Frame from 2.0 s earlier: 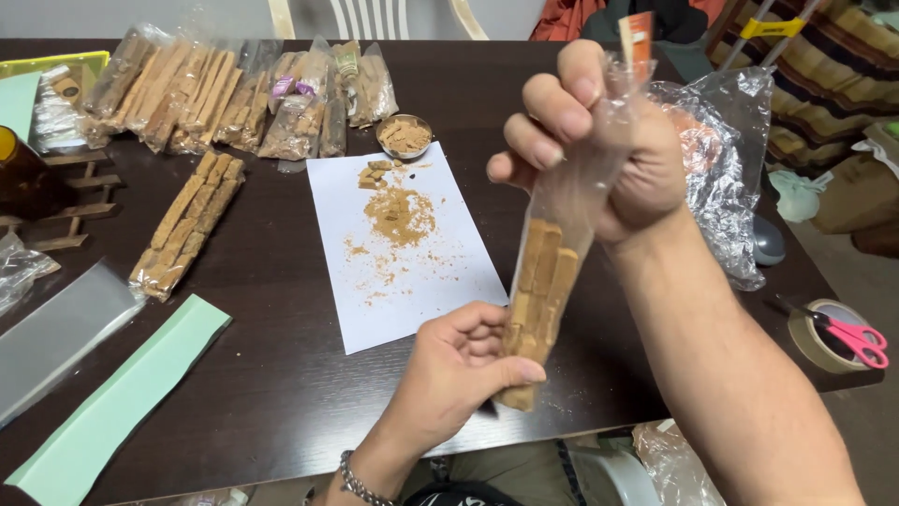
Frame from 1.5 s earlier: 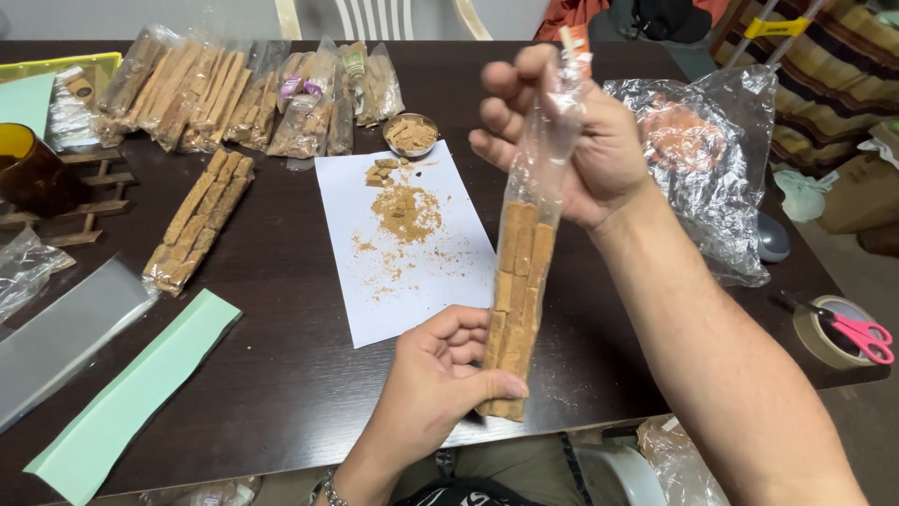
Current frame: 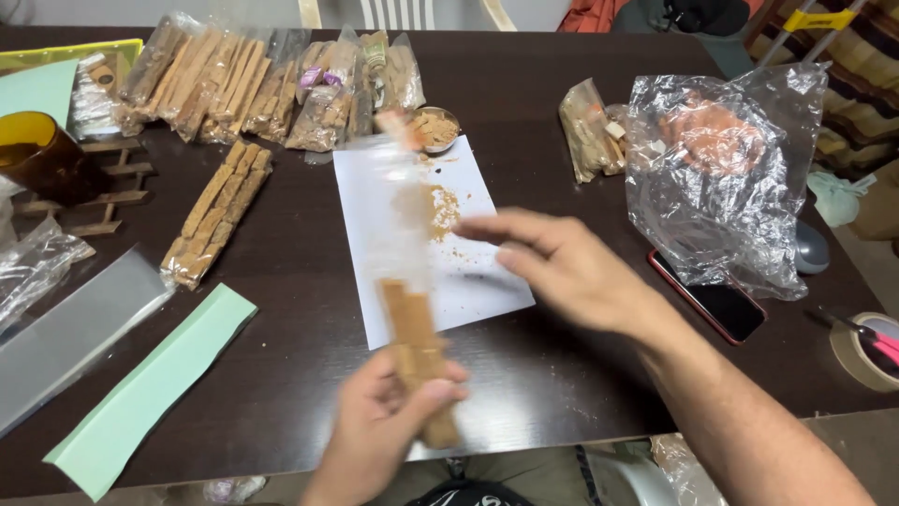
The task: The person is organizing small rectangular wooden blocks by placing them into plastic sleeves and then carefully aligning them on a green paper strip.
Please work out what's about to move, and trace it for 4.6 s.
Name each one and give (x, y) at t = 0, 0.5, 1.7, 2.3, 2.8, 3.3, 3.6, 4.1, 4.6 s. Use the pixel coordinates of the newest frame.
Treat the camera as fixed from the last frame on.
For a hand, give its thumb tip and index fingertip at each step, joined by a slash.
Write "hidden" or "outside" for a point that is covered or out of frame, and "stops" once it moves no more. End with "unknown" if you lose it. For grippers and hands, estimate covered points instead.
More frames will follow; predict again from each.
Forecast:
clear plastic sleeve of wooden blocks: (409, 298) (290, 311) (382, 308) (347, 321) (304, 336) (366, 343) (384, 339) (403, 329) (410, 325)
small orange and white label: (398, 129) (260, 157) (394, 165) (433, 195) (418, 221) (462, 249) (495, 265) (505, 255) (507, 239)
white paper sheet with wood crumbs: (433, 239) (437, 258) (451, 279) stops
left hand: (449, 385)/(454, 371) (349, 390)/(345, 361) (408, 388)/(403, 349) (298, 454)/(282, 404) (189, 472)/(178, 458) (285, 433)/(263, 405) (302, 428)/(287, 424) (297, 410)/(296, 395) (304, 399)/(305, 376)
right hand: (496, 252)/(463, 222) (495, 378)/(493, 328) (430, 306)/(403, 270) (396, 230)/(391, 235) (378, 249)/(367, 254) (432, 280)/(423, 281) (466, 291)/(469, 290) (475, 282)/(483, 274) (487, 244)/(485, 250)

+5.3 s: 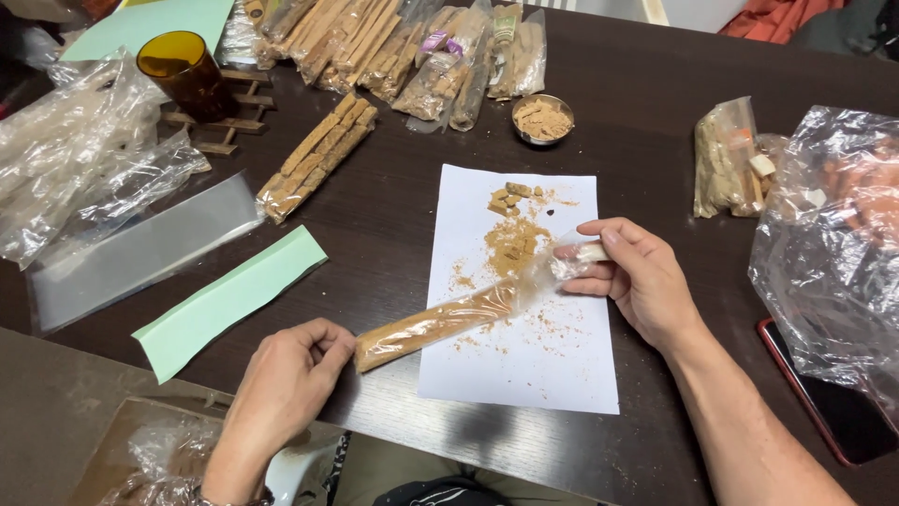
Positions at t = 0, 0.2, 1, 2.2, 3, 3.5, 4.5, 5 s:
clear plastic sleeve of wooden blocks: (471, 311) (470, 312) (497, 285) (460, 329) (470, 333) (473, 338) (481, 346) (481, 346)
small orange and white label: (591, 252) (589, 255) (591, 248) (616, 327) (610, 342) (609, 343) (640, 410) (597, 388)
left hand: (348, 340)/(354, 366) (342, 338)/(350, 357) (430, 331)/(447, 311) (592, 327)/(592, 337) (590, 345)/(571, 375) (597, 360)/(567, 387) (624, 403)/(620, 432) (579, 388)/(570, 414)
right hand: (605, 232)/(579, 233) (598, 248)/(582, 229) (604, 239)/(600, 218) (621, 325)/(620, 308) (618, 337)/(620, 302) (615, 335)/(619, 296) (646, 413)/(675, 360) (623, 386)/(619, 349)

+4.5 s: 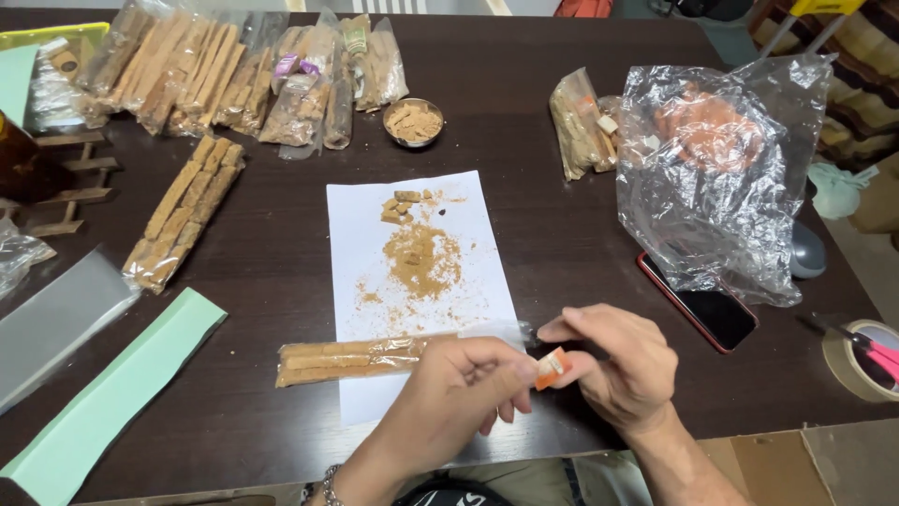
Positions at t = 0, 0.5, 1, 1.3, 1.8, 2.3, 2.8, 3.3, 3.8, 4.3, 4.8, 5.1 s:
clear plastic sleeve of wooden blocks: (398, 354) (398, 354) (398, 354) (398, 354) (398, 354) (398, 354) (398, 354) (398, 354) (398, 354) (414, 352) (395, 342) (362, 326)
small orange and white label: (551, 368) (511, 361) (493, 412) (483, 440) (476, 432) (472, 437) (351, 389) (278, 251) stops
left hand: (535, 368)/(540, 393) (496, 367)/(495, 392) (478, 402)/(465, 441) (470, 426)/(467, 454) (426, 400)/(440, 435) (458, 445)/(466, 463) (328, 405)/(350, 413) (227, 247)/(238, 246) (241, 289)/(235, 300) (347, 379)/(351, 324) (324, 404)/(312, 354) (273, 399)/(238, 374)
right hand: (555, 370)/(567, 315) (536, 351)/(526, 318) (495, 396)/(487, 396) (488, 425)/(495, 441) (489, 418)/(488, 443) (481, 420)/(480, 451) (534, 394)/(528, 419) (633, 364)/(616, 376) (639, 377)/(630, 415) (507, 358)/(521, 294) (516, 273)/(516, 272) (487, 237)/(491, 246)

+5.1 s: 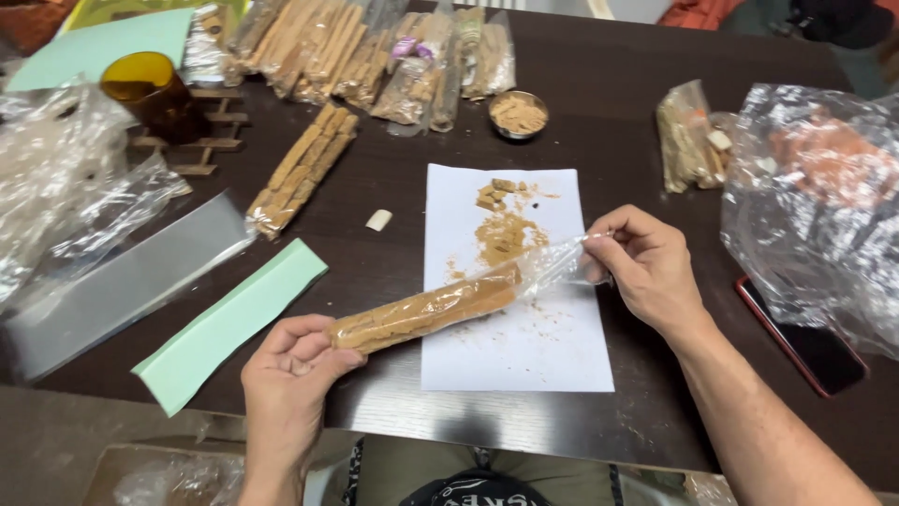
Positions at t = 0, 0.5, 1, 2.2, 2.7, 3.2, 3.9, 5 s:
clear plastic sleeve of wooden blocks: (458, 301) (460, 320) (467, 328) (468, 317) (468, 318) (483, 309) (491, 307) (491, 307)
folded green paper strip: (230, 325) (230, 325) (230, 325) (230, 325) (230, 325) (339, 288) (551, 367) (550, 362)
left hand: (362, 354)/(335, 326) (355, 358)/(350, 357) (359, 364)/(347, 345) (353, 362)/(368, 352) (323, 352)/(314, 343) (336, 318)/(345, 317) (539, 397)/(545, 410) (510, 393)/(520, 372)
right hand: (587, 236)/(590, 246) (559, 271)/(563, 276) (560, 301)/(557, 269) (570, 275)/(584, 272) (571, 277)/(577, 274) (589, 266)/(584, 241) (600, 241)/(602, 216) (521, 411)/(528, 403)

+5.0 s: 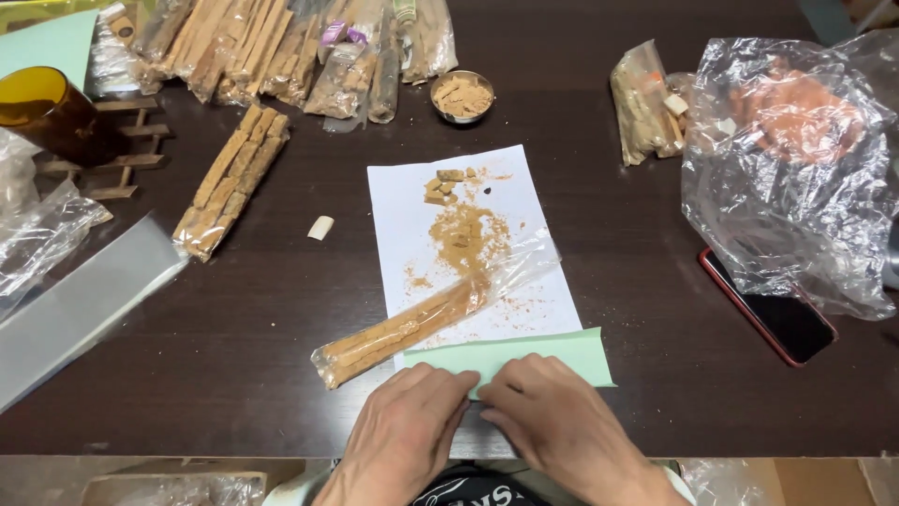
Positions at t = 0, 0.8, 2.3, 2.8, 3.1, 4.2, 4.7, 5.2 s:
clear plastic sleeve of wooden blocks: (438, 312) (438, 312) (417, 300) (421, 339) (420, 373) (429, 373) (430, 374) (430, 363)
left hand: (466, 401)/(475, 377) (415, 416)/(443, 384) (315, 342)/(286, 321) (285, 349)/(275, 351) (286, 380)/(277, 383) (309, 389)/(310, 393) (309, 382)/(303, 340) (294, 363)/(284, 372)
right hand: (482, 416)/(490, 405) (578, 390)/(572, 400) (551, 265)/(551, 271) (576, 328)/(565, 331) (559, 368)/(563, 368) (552, 360)/(551, 354) (553, 356)/(552, 360) (565, 356)/(565, 366)

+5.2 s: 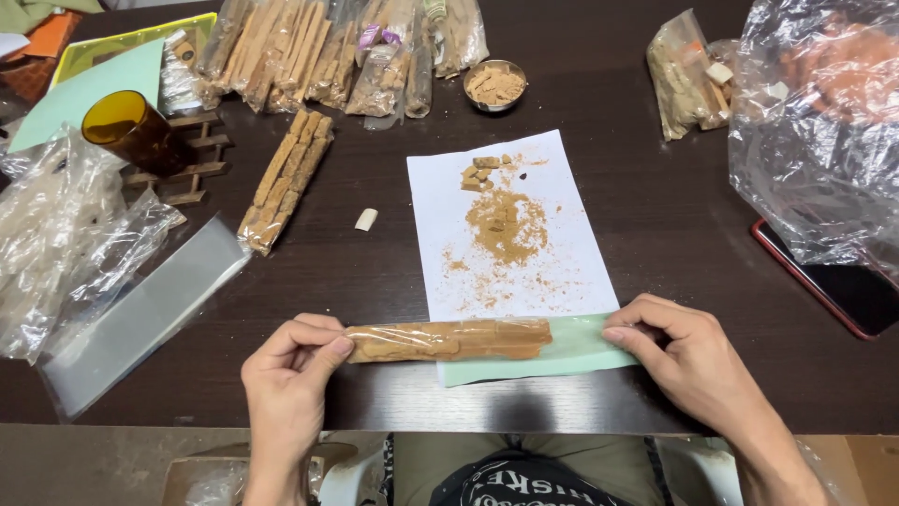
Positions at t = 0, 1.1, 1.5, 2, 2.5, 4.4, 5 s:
clear plastic sleeve of wooden blocks: (475, 339) (483, 343) (489, 343) (489, 342) (454, 285) (470, 95) (399, 91)
left hand: (349, 340)/(340, 348) (363, 367)/(362, 344) (368, 357)/(369, 347) (366, 365)/(364, 371) (319, 289)/(322, 281) outside outside
right hand: (609, 330)/(609, 341) (613, 329)/(616, 335) (613, 331)/(616, 338) (614, 330)/(621, 344) (588, 279)/(587, 285) (549, 256)/(533, 224) (548, 242)/(536, 227)

